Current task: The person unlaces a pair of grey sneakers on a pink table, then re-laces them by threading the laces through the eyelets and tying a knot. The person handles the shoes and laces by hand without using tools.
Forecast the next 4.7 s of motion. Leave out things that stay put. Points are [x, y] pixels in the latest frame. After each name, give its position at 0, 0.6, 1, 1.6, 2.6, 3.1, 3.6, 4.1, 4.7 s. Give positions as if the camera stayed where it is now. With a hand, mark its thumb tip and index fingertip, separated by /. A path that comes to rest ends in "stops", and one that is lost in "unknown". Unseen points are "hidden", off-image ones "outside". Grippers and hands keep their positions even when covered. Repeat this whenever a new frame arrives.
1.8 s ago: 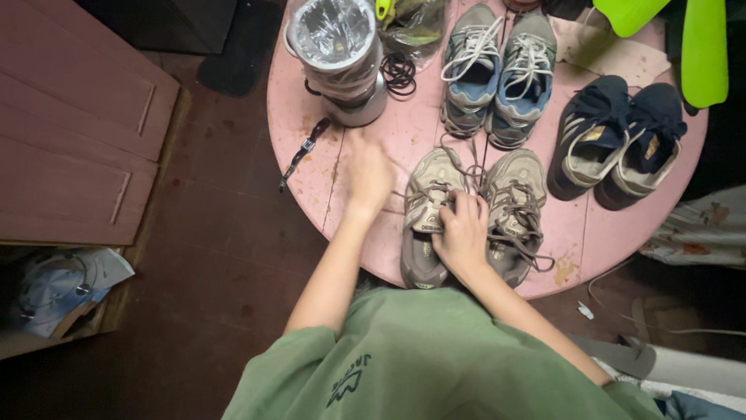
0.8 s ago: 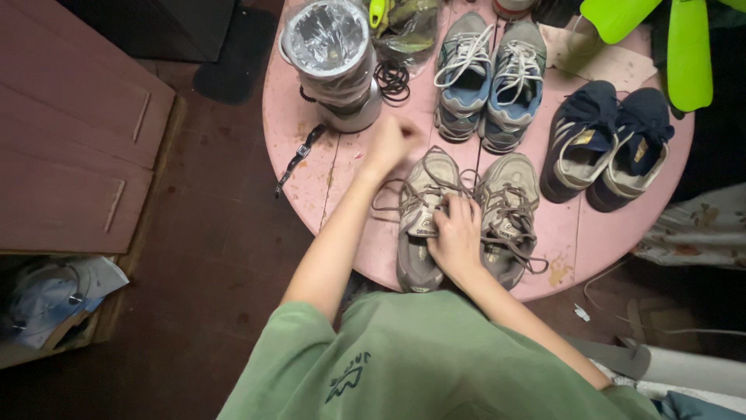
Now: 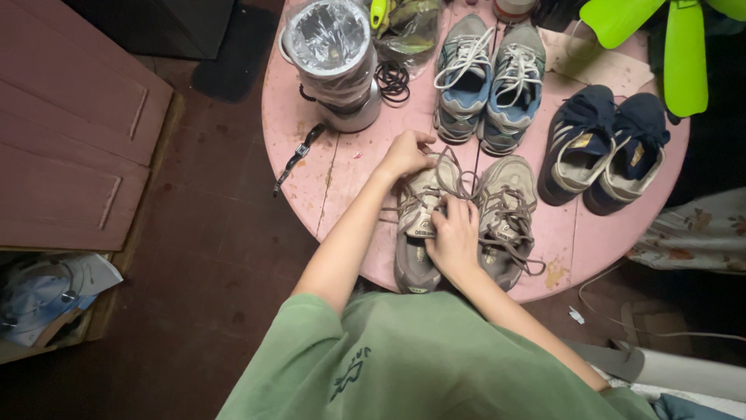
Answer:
grey-brown shoelace: [429, 189] [425, 190] [422, 191] [432, 187] [423, 190] [395, 212] [408, 194] [393, 194] [396, 189]
left hand: [433, 164]/[432, 141] [369, 120]/[367, 124] [242, 148]/[232, 155] [411, 190]/[420, 181] [414, 201]/[415, 194] [326, 152]/[324, 144] [410, 201]/[402, 187] [408, 231]/[409, 215] [408, 233]/[411, 216]
right hand: [431, 238]/[434, 220] [433, 238]/[435, 221] [431, 238]/[434, 221] [431, 235]/[433, 217] [431, 236]/[435, 224] [434, 236]/[437, 221] [432, 197]/[429, 189] [442, 177]/[446, 172] [435, 185]/[434, 180]

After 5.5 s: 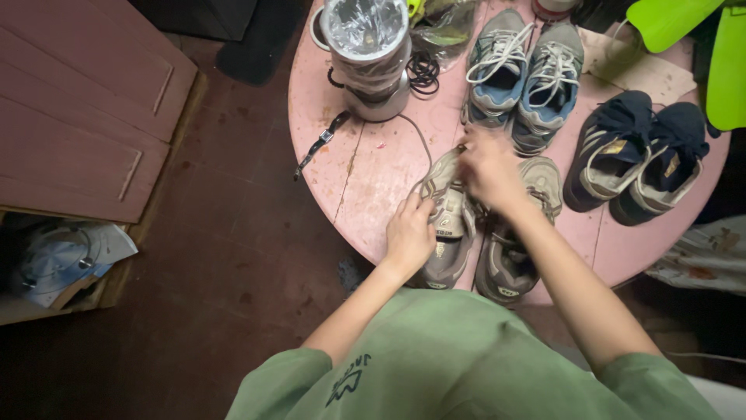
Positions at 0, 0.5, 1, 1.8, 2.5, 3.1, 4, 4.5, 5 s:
grey-brown shoelace: [438, 178] [445, 182] [472, 168] [476, 166] [475, 162] [480, 166] [477, 155] [483, 157] [476, 161]
left hand: [430, 227]/[432, 207] [431, 227]/[434, 210] [430, 226]/[432, 210] [431, 225]/[434, 208] [432, 225]/[434, 211] [431, 226]/[434, 207] [465, 242]/[458, 240] [439, 225]/[434, 188] [431, 232]/[436, 194]
right hand: [469, 169]/[468, 163] [461, 191]/[453, 179] [507, 146]/[512, 142] [506, 141]/[510, 136] [457, 186]/[459, 183] [475, 184]/[484, 179] [475, 169]/[469, 153] [470, 180]/[482, 182] [467, 166]/[479, 162]

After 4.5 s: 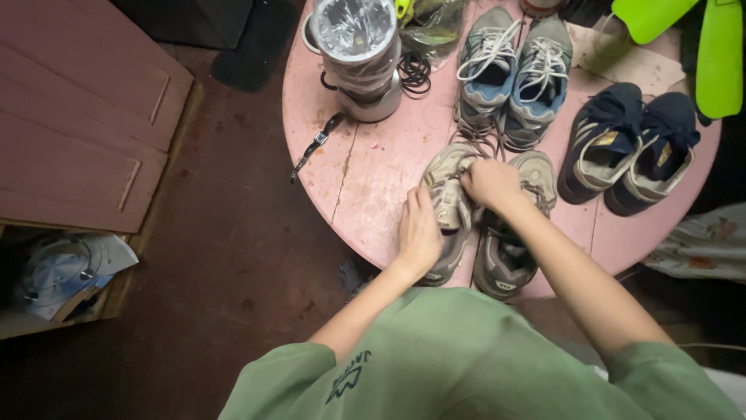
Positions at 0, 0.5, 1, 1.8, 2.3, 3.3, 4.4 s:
left hand: [433, 223]/[427, 186] [425, 230]/[429, 192] [428, 234]/[426, 193] stops
right hand: [463, 176]/[476, 179] [460, 163]/[471, 158] [458, 180]/[468, 181] [462, 176]/[473, 178] [471, 142]/[486, 154] [455, 184]/[468, 188] [485, 145]/[488, 148]

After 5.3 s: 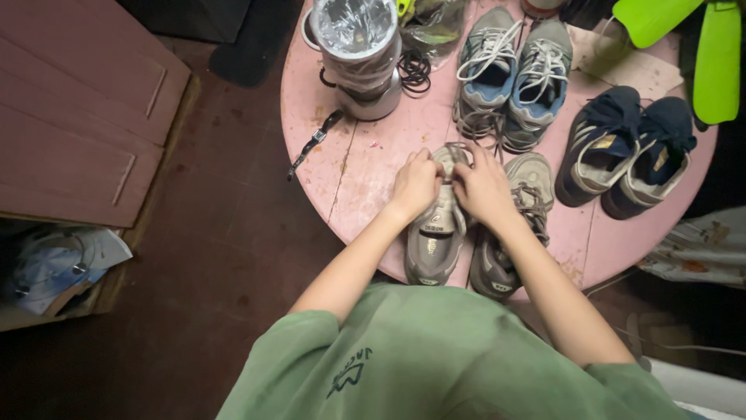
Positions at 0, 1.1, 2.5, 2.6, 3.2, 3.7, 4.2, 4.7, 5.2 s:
grey-brown shoelace: [459, 156] [454, 165] [456, 167] [455, 166] [456, 168] [449, 165] [445, 166] stops
left hand: [438, 179]/[442, 173] [435, 179]/[438, 172] [445, 170]/[443, 165] [449, 161]/[446, 157] [450, 177]/[446, 172] [443, 153]/[431, 149] [435, 136]/[427, 128] [462, 184]/[445, 171] [444, 180]/[443, 171]
right hand: [455, 183]/[456, 170] [453, 179]/[452, 173] [450, 181]/[462, 162] [449, 183]/[458, 161] [460, 165]/[457, 163] [441, 189]/[447, 159] [440, 190]/[447, 161] [448, 188]/[448, 160] [443, 193]/[449, 161]

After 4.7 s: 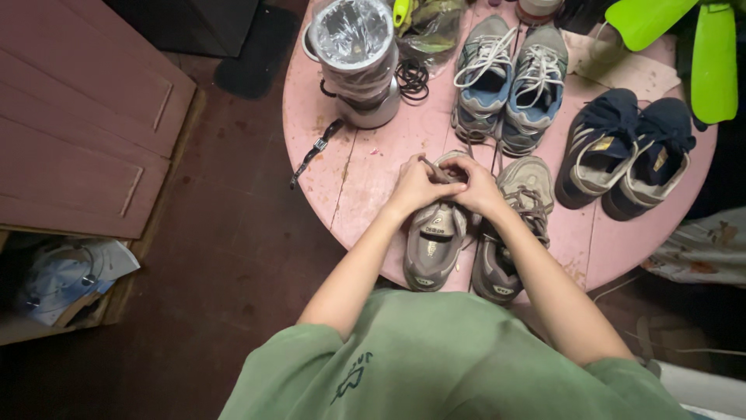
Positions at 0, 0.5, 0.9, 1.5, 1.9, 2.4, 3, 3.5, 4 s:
grey-brown shoelace: [438, 171] [438, 171] [443, 160] [444, 158] [438, 161] [442, 154] [442, 154] [427, 156] [433, 170]
left hand: [457, 189]/[441, 177] [440, 186]/[439, 177] [447, 155]/[440, 148] [440, 169]/[434, 168] [441, 188]/[434, 178] [443, 158]/[437, 155] [438, 181]/[434, 179] [425, 131]/[414, 127] [443, 212]/[433, 184]
right hand: [443, 193]/[443, 166] [439, 198]/[444, 167] [437, 198]/[444, 168] [436, 199]/[442, 169] [438, 198]/[445, 168] [438, 199]/[444, 169] [437, 196]/[444, 169] [452, 185]/[453, 168] [457, 190]/[460, 182]

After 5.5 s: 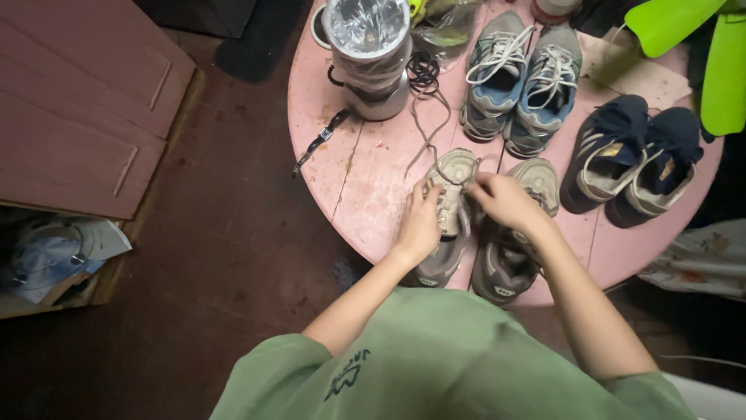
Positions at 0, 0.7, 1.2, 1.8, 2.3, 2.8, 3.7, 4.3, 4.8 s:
grey-brown shoelace: [445, 173] [447, 175] [450, 174] [449, 175] [454, 173] [450, 173] [457, 174] [456, 172] [463, 171]
right hand: [465, 189]/[472, 190] [461, 184]/[477, 188] [489, 156]/[494, 159] [466, 179]/[479, 184] [515, 137]/[516, 140] [467, 177]/[475, 177] [499, 176]/[497, 171] [472, 185]/[472, 176] [532, 156]/[535, 144]

